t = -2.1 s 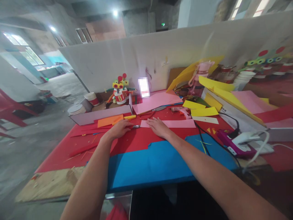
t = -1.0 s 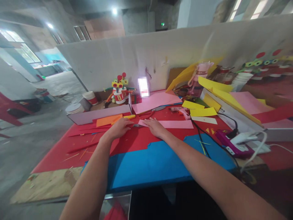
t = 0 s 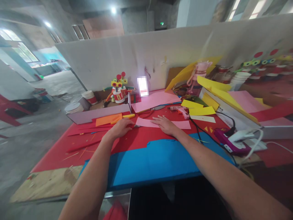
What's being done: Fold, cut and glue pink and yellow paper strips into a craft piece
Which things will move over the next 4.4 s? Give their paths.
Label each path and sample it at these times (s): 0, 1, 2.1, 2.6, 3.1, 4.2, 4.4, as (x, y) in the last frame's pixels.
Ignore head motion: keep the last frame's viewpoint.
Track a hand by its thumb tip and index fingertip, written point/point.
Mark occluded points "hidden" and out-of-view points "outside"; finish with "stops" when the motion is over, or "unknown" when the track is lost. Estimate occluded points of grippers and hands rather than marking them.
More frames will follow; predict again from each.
red utility knife: (134, 126) (136, 127) (142, 128) (144, 128) (137, 127) stops
pink paper strip: (163, 124) (163, 124) (163, 124) (163, 124) (158, 124) (155, 124) (154, 124)
left hand: (131, 128)/(134, 126) (133, 129)/(136, 127) (139, 130)/(143, 129) (141, 130)/(146, 128) (134, 128)/(137, 127) stops
right hand: (159, 124)/(150, 121) (159, 124)/(150, 121) (159, 124)/(151, 121) (159, 124)/(150, 121) (150, 119)/(143, 117) (161, 128)/(160, 125) (162, 127)/(160, 127)

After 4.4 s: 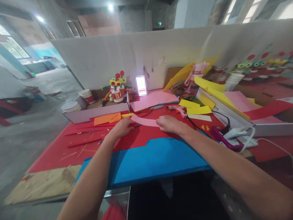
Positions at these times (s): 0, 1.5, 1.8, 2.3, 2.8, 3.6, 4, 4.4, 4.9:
red utility knife: (135, 125) (134, 124) (135, 124) (136, 124) (139, 125) (144, 126) (146, 127) (148, 128) (151, 129)
left hand: (134, 127)/(137, 126) (131, 125)/(137, 123) (132, 125)/(139, 122) (132, 125)/(138, 122) (134, 126)/(140, 123) (138, 127)/(145, 126) (140, 128)/(147, 126) (143, 129)/(150, 127) (145, 130)/(152, 128)
right hand: (161, 126)/(159, 126) (157, 123)/(151, 122) stops

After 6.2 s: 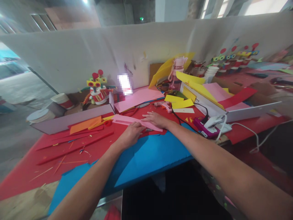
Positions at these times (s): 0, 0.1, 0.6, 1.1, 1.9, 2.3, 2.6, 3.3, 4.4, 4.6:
red utility knife: (146, 130) (147, 130) (149, 131) (110, 116) (86, 133) stops
pink paper strip: (140, 122) (140, 121) (138, 122) (137, 124) (138, 124) (138, 125) (138, 122) (145, 108) (137, 129) (137, 128)
pink paper strip: hidden hidden hidden hidden hidden (162, 123) (162, 123) (143, 118) (136, 113) (135, 112)
left hand: (141, 132)/(147, 130) (141, 132)/(148, 130) (145, 132)/(151, 131) (111, 118)/(115, 112) (117, 121)/(118, 114) (116, 120)/(119, 113) (118, 119)/(116, 111) (124, 124)/(127, 125) (125, 121)/(127, 121) (125, 121)/(128, 119)
right hand: (148, 121)/(141, 120) (148, 121)/(141, 120) (147, 121)/(140, 120) (144, 121)/(139, 120) (134, 129)/(133, 122) (134, 130)/(131, 118) (135, 129)/(132, 114) (148, 110)/(144, 107) (139, 131)/(130, 125) (140, 130)/(130, 125)

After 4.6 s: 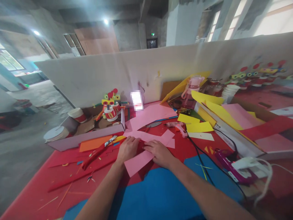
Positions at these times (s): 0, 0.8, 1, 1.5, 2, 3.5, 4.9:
pink paper strip: (149, 153) (151, 152) (149, 155) (158, 151) (169, 150) (154, 154) (153, 153)
pink paper strip: (149, 136) (153, 142) (154, 140) (151, 134) stops
left hand: (137, 143)/(140, 140) (130, 139)/(135, 138) (136, 142)/(142, 136) (141, 136)/(142, 135) (150, 162)/(153, 150) (144, 157)/(145, 160) (141, 153)/(142, 155)
right hand: (153, 156)/(142, 148) (153, 153)/(145, 147) (150, 158)/(147, 153) (152, 155)/(144, 149) (151, 155)/(148, 148) (158, 154)/(159, 155) (158, 149)/(159, 149)

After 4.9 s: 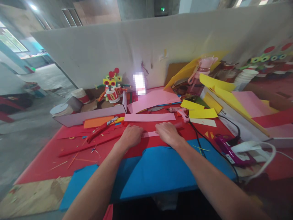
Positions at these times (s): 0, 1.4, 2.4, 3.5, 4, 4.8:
pink paper strip: (151, 134) (156, 132) (156, 132) (157, 133) (160, 131) (165, 130)
left hand: (140, 133)/(141, 136) (154, 135)/(157, 136) (158, 136)/(157, 136) (156, 137)/(158, 135) (160, 136)/(161, 138) (139, 128)/(140, 130)
right hand: (156, 131)/(158, 131) (174, 128)/(175, 130) (175, 130)/(177, 130) (169, 146)/(171, 131) (162, 126)/(156, 120) (148, 132)/(151, 120)

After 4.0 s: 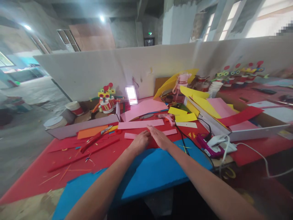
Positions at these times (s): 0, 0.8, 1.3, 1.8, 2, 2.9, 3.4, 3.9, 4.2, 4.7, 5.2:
pink paper strip: (151, 135) (155, 134) (146, 130) (146, 130) (146, 132) (148, 136) (149, 137) (151, 136) (150, 137) (149, 136) (156, 132)
left hand: (151, 141)/(153, 143) (133, 134)/(133, 136) (128, 129)/(133, 129) (130, 129)/(130, 131) (131, 129)/(129, 131) (134, 137)/(128, 140) (132, 137)/(128, 141) (149, 150)/(147, 138) (140, 153)/(139, 138) (128, 137)/(130, 138) (135, 136)/(137, 137)
right hand: (151, 129)/(147, 126) (140, 137)/(143, 127) (136, 137)/(137, 125) (136, 134)/(136, 126) (133, 131)/(135, 131) (147, 136)/(147, 135) (146, 137)/(146, 138) (147, 137)/(146, 137) (147, 137)/(146, 137) (147, 137)/(146, 137) (139, 137)/(141, 129)

